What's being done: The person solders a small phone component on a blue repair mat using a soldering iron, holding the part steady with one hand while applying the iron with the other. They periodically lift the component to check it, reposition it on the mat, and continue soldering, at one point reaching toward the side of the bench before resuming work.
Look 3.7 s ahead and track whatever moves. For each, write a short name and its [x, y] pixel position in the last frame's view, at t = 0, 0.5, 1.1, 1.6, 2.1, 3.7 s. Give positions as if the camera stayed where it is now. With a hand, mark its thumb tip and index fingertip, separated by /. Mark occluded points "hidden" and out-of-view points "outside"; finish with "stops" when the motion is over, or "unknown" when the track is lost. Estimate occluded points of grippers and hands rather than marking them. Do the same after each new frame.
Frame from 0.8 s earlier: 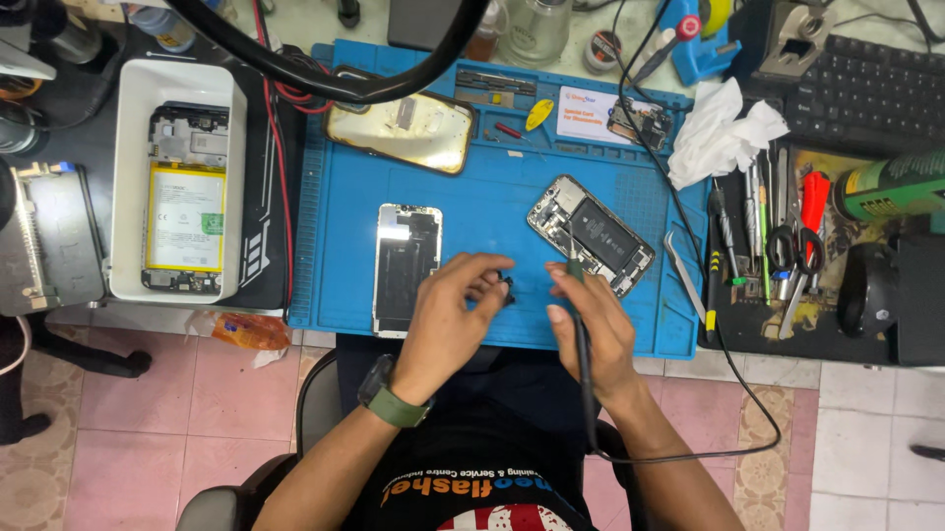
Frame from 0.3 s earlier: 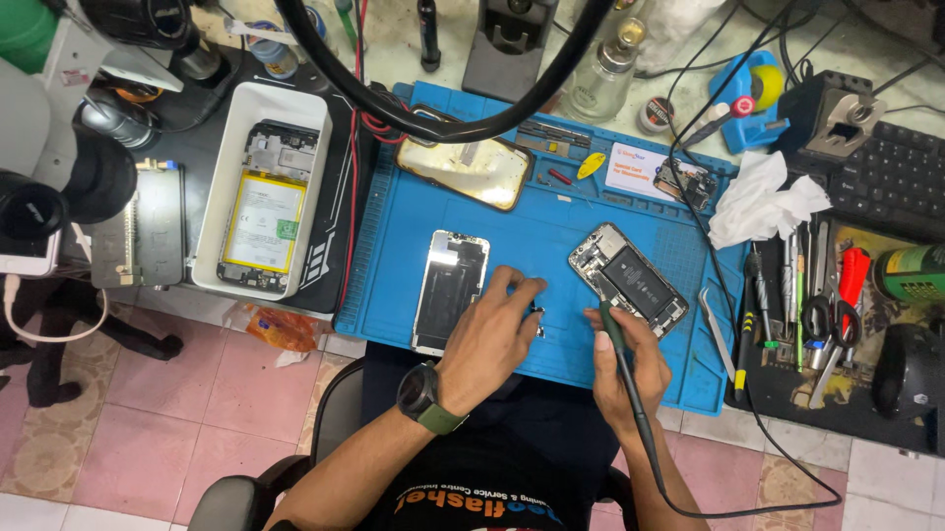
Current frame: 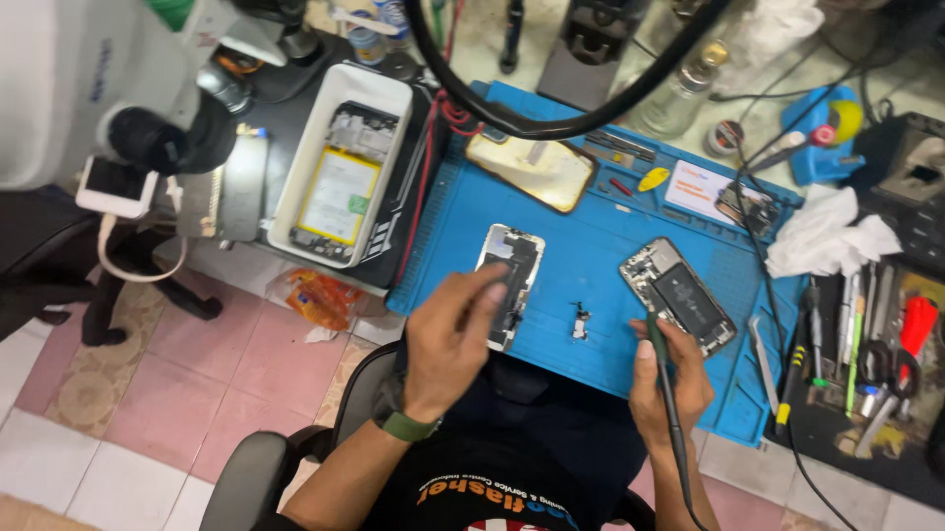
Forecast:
green-handled soldering iron: [666, 386] [706, 344] [654, 310] [642, 293] [643, 290] [649, 381]
white device with screen and cable: [117, 184] [136, 167] [112, 165] [91, 164] [104, 177] [76, 179]
left hand: [490, 292]/[493, 271] [186, 196]/[112, 159] [167, 173]/[123, 138] [142, 143]/[132, 131] [193, 169]/[139, 128] [185, 89]/[184, 53]
right hand: [644, 340]/[663, 321] [686, 314]/[702, 295] [630, 291]/[646, 265] [621, 283]/[634, 260] [623, 277]/[636, 257] [627, 354]/[644, 335]

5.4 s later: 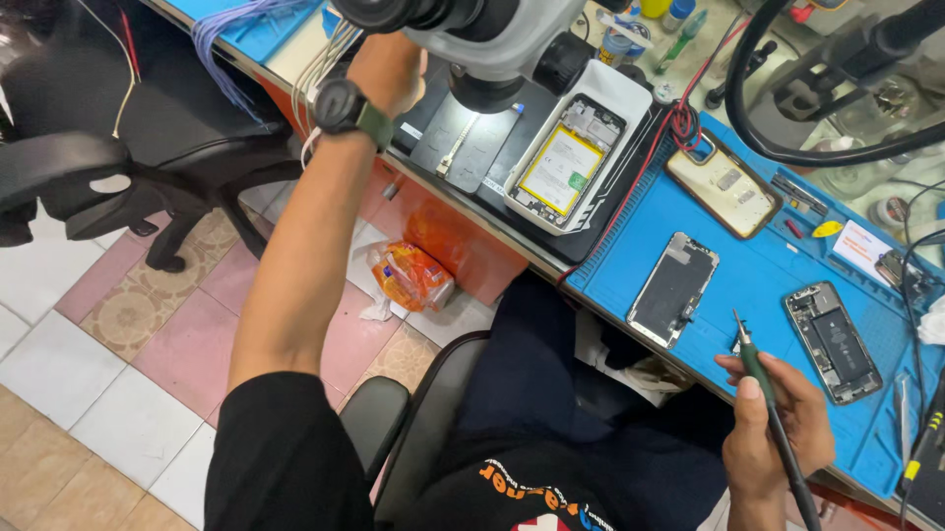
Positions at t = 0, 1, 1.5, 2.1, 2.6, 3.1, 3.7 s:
green-handled soldering iron: [768, 406] [461, 156] [464, 161] [671, 308] [831, 420] [925, 467] [890, 504]
yellow and black screwdriver: [924, 442] [924, 442] [924, 442] [924, 442] [817, 386] [934, 394] [918, 392]
curved metal tweezers: [904, 417] [904, 417] [904, 417] [904, 417] [904, 417] [904, 417] [928, 420]
left hand: [421, 63]/[435, 34] [402, 91]/[414, 49] [387, 107]/[402, 67] [496, 286]/[502, 282] [681, 398]/[680, 387] [672, 377]/[669, 365] [685, 383]/[688, 374]
right hand: [750, 377]/[766, 362] [405, 113]/[398, 68] [426, 138]/[422, 97] outside [808, 417]/[828, 401] [861, 433]/[903, 432] [865, 471]/[882, 446]

